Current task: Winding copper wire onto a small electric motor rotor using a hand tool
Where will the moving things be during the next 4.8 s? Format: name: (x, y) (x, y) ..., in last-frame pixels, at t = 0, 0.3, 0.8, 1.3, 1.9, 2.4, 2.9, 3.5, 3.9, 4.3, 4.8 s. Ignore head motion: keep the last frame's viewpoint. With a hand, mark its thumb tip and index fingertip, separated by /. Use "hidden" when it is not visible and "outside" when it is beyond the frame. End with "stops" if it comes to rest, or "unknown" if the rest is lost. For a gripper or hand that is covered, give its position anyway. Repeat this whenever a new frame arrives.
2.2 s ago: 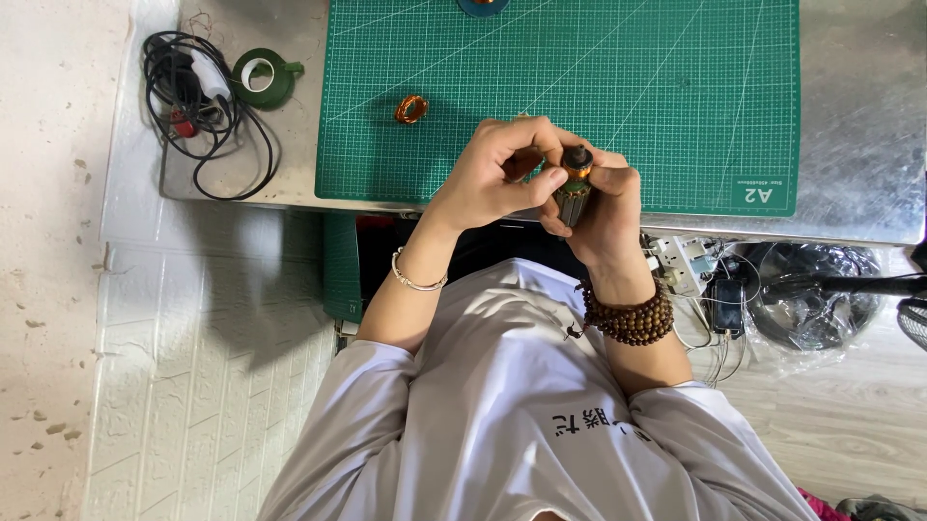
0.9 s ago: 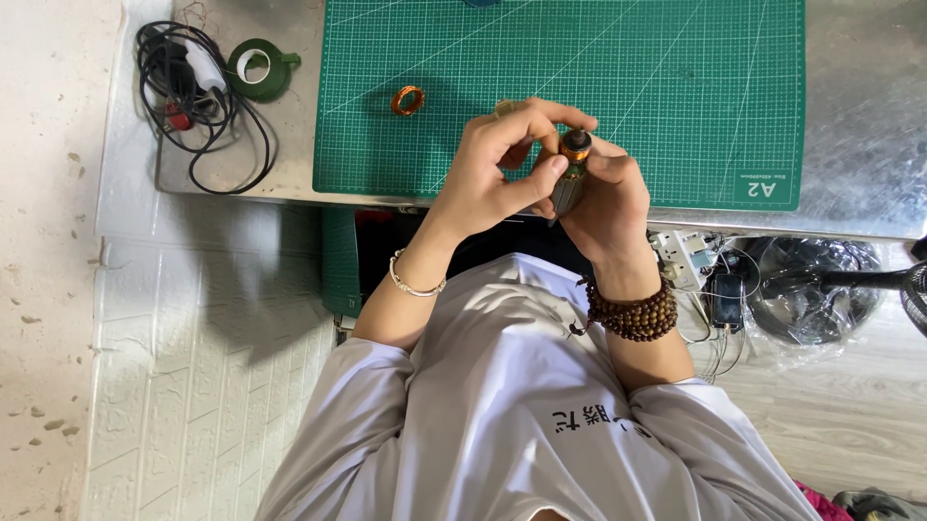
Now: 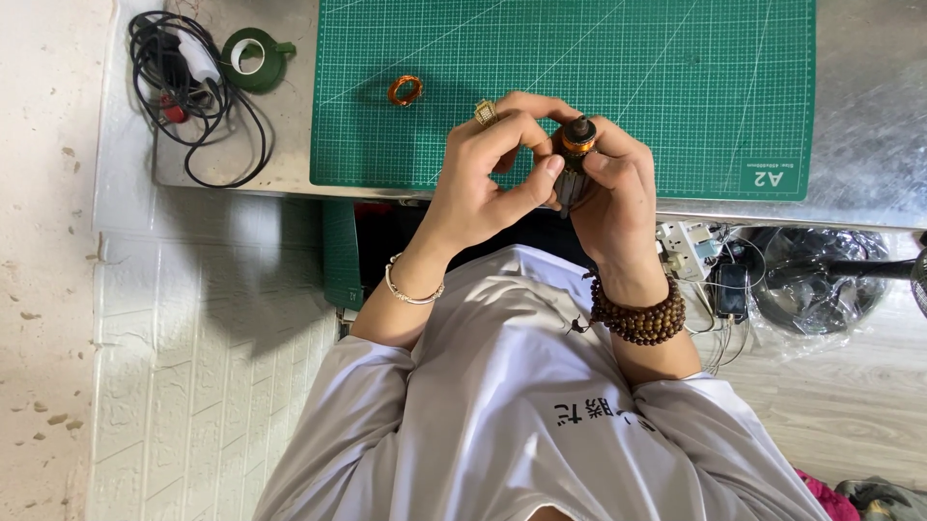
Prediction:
small motor rotor with copper windings: (574, 165) (573, 166) (576, 190) (581, 189) (571, 160) (569, 162) (566, 165) (566, 167) (568, 172) (570, 184) (547, 150)
small copper wire coil: (406, 90) (406, 90) (406, 90) (433, 116) (425, 122) stops
left hand: (564, 156)/(544, 172) (559, 156)/(539, 171) (554, 170)/(533, 180) (565, 171)/(540, 179) (561, 136)/(538, 152) (558, 139)/(535, 155) (554, 142)/(534, 155) (554, 143)/(534, 158) (556, 152)/(540, 163) (567, 169)/(546, 172) (556, 139)/(530, 148)
right hand: (588, 164)/(562, 158) (585, 162)/(557, 157) (590, 181)/(565, 181) (590, 183)/(586, 192) (581, 141)/(561, 160) (580, 136)/(554, 160) (578, 142)/(538, 136) (576, 148)/(535, 144) (578, 146)/(538, 160) (596, 151)/(533, 165) (558, 149)/(535, 142)

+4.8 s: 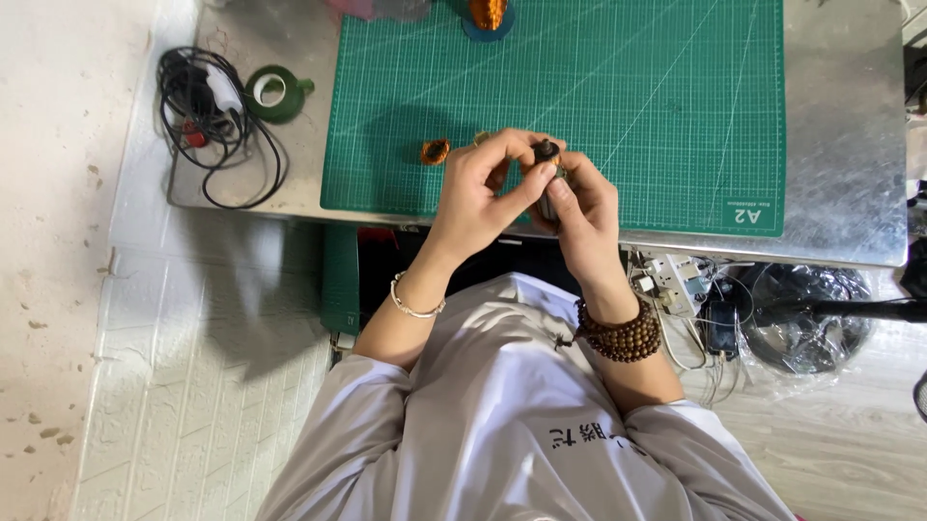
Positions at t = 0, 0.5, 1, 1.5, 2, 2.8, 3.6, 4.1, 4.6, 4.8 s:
small motor rotor with copper windings: (547, 179) (558, 203) (560, 196) (559, 204) stops
left hand: (556, 168)/(533, 176) (551, 175)/(546, 193) (543, 179)/(540, 191) (548, 186)/(546, 196) (547, 187)/(543, 193) (547, 194)/(545, 193) (555, 177)/(542, 187) (559, 181)/(547, 192) stops
right hand: (557, 179)/(536, 173) (581, 193)/(534, 169) (574, 194)/(548, 182) (577, 199)/(535, 186) (578, 200)/(530, 180) (589, 195)/(536, 187) (587, 187)/(534, 193) (579, 196)/(538, 186) stops

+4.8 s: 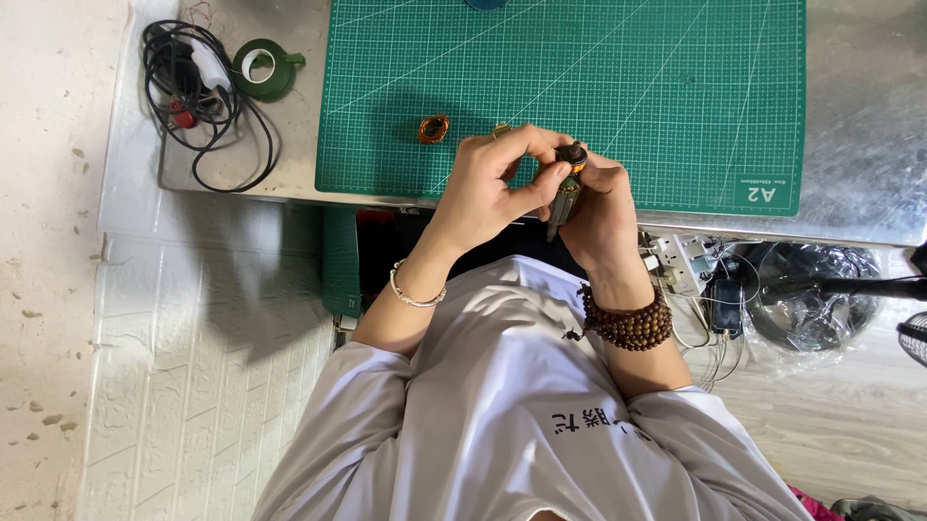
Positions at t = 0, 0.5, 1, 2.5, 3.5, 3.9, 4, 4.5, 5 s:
small motor rotor with copper windings: (565, 190) (551, 156) (562, 174) (568, 180) (573, 180) (573, 178) (588, 173) (588, 180) (595, 184)
left hand: (566, 166)/(551, 177) (554, 147)/(537, 157) (561, 145)/(557, 159) (556, 160)/(553, 163) (561, 161)/(559, 166) (541, 149)/(557, 158) (521, 140)/(541, 149) (544, 146)/(531, 152) (550, 151)/(533, 162)
right hand: (585, 176)/(544, 166) (556, 157)/(532, 148) (575, 162)/(553, 166) (578, 174)/(549, 167) (585, 173)/(555, 173) (589, 164)/(551, 163) (615, 159)/(569, 161) (600, 168)/(568, 163) (595, 169)/(572, 169)

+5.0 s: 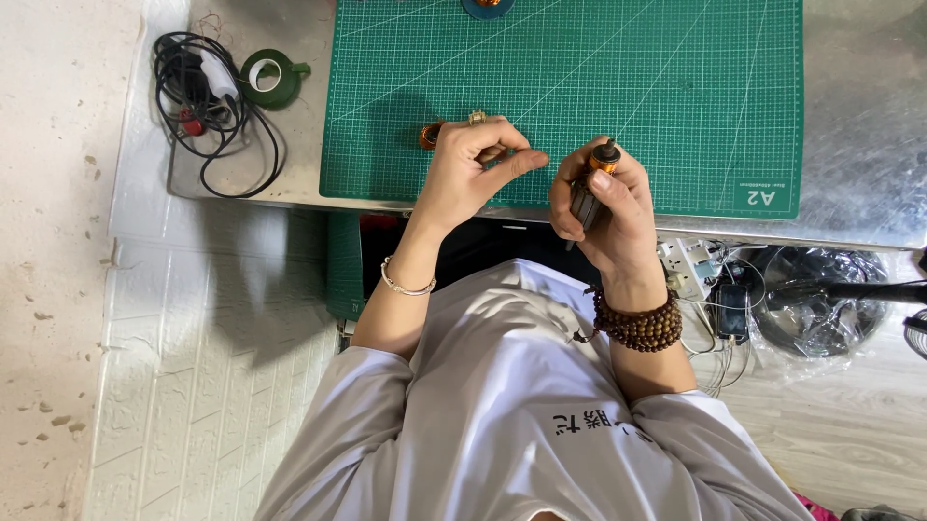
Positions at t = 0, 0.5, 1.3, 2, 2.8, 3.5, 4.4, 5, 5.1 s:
small motor rotor with copper windings: (592, 188) (614, 177) (598, 170) (592, 189) (594, 199) (580, 182) (586, 196) stops
left hand: (548, 157)/(532, 167) (527, 165)/(526, 187) (552, 156)/(528, 178) (552, 160)/(517, 185) (555, 170)/(519, 190) (553, 160)/(517, 182) (567, 177)/(530, 192) stops
right hand: (593, 174)/(570, 174) (621, 156)/(594, 159) (596, 165)/(586, 140) (597, 182)/(592, 164) (612, 195)/(580, 188) (594, 179)/(580, 165) (601, 188)/(574, 193) (589, 198)/(567, 197) (590, 199)/(570, 199)

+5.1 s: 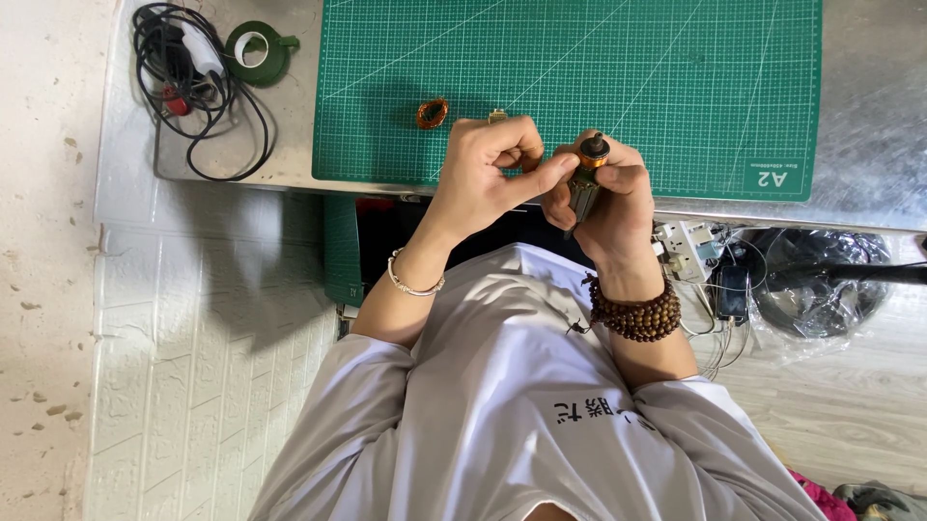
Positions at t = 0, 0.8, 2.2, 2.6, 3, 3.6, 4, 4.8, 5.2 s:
small motor rotor with copper windings: (587, 178) (581, 189) (574, 168) (573, 172) (572, 171) (576, 184) (576, 189) (557, 183) (558, 166)
left hand: (573, 160)/(531, 175) (572, 171)/(529, 178) (567, 153)/(533, 168) (560, 150)/(534, 170) (556, 153)/(533, 174) (564, 169)/(537, 182) (567, 179)/(537, 184) (556, 166)/(520, 176) (567, 157)/(530, 170)
right hand: (595, 180)/(574, 180) (590, 191)/(564, 196) (587, 161)/(559, 149) (584, 166)/(552, 151) (583, 167)/(548, 151) (583, 181)/(555, 182) (573, 190)/(552, 194) (566, 176)/(541, 154) (568, 159)/(546, 141)

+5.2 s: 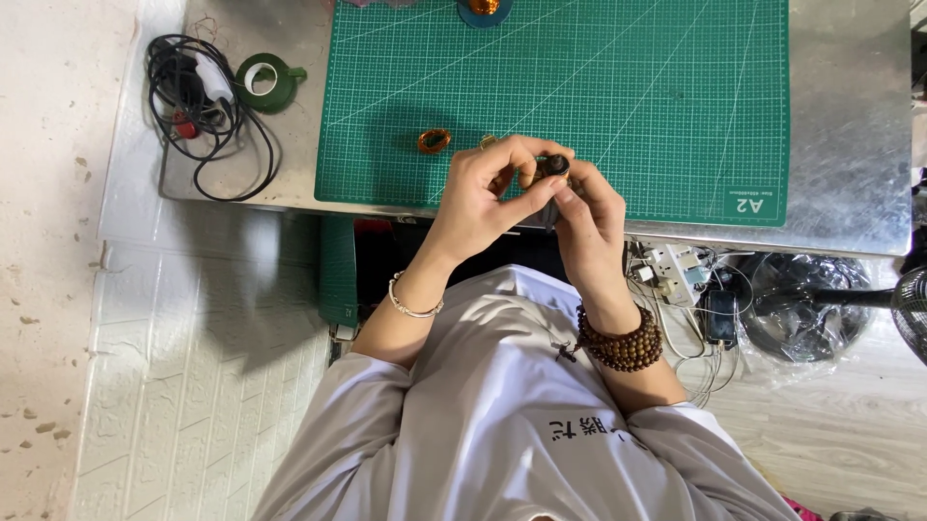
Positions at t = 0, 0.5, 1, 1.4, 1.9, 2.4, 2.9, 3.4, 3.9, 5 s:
small motor rotor with copper windings: (553, 188) (557, 200) (559, 203) (560, 205) (559, 199) (564, 198) (563, 202) (560, 208) (566, 214) (551, 219)
left hand: (562, 179)/(527, 191) (552, 172)/(535, 194) (555, 177)/(539, 198) (549, 180)/(536, 198) (549, 190)/(537, 205) (545, 191)/(532, 208) (541, 186)/(528, 203) (548, 185)/(536, 197) (555, 198)/(540, 205) (553, 194)/(534, 202)
right hand: (563, 182)/(542, 165) (572, 192)/(549, 184) (569, 195)/(545, 190) (572, 197)/(543, 192) (568, 196)/(547, 188) (557, 189)/(558, 177) (564, 195)/(557, 186) (572, 198)/(552, 193) (576, 206)/(566, 204) (554, 213)/(535, 198)

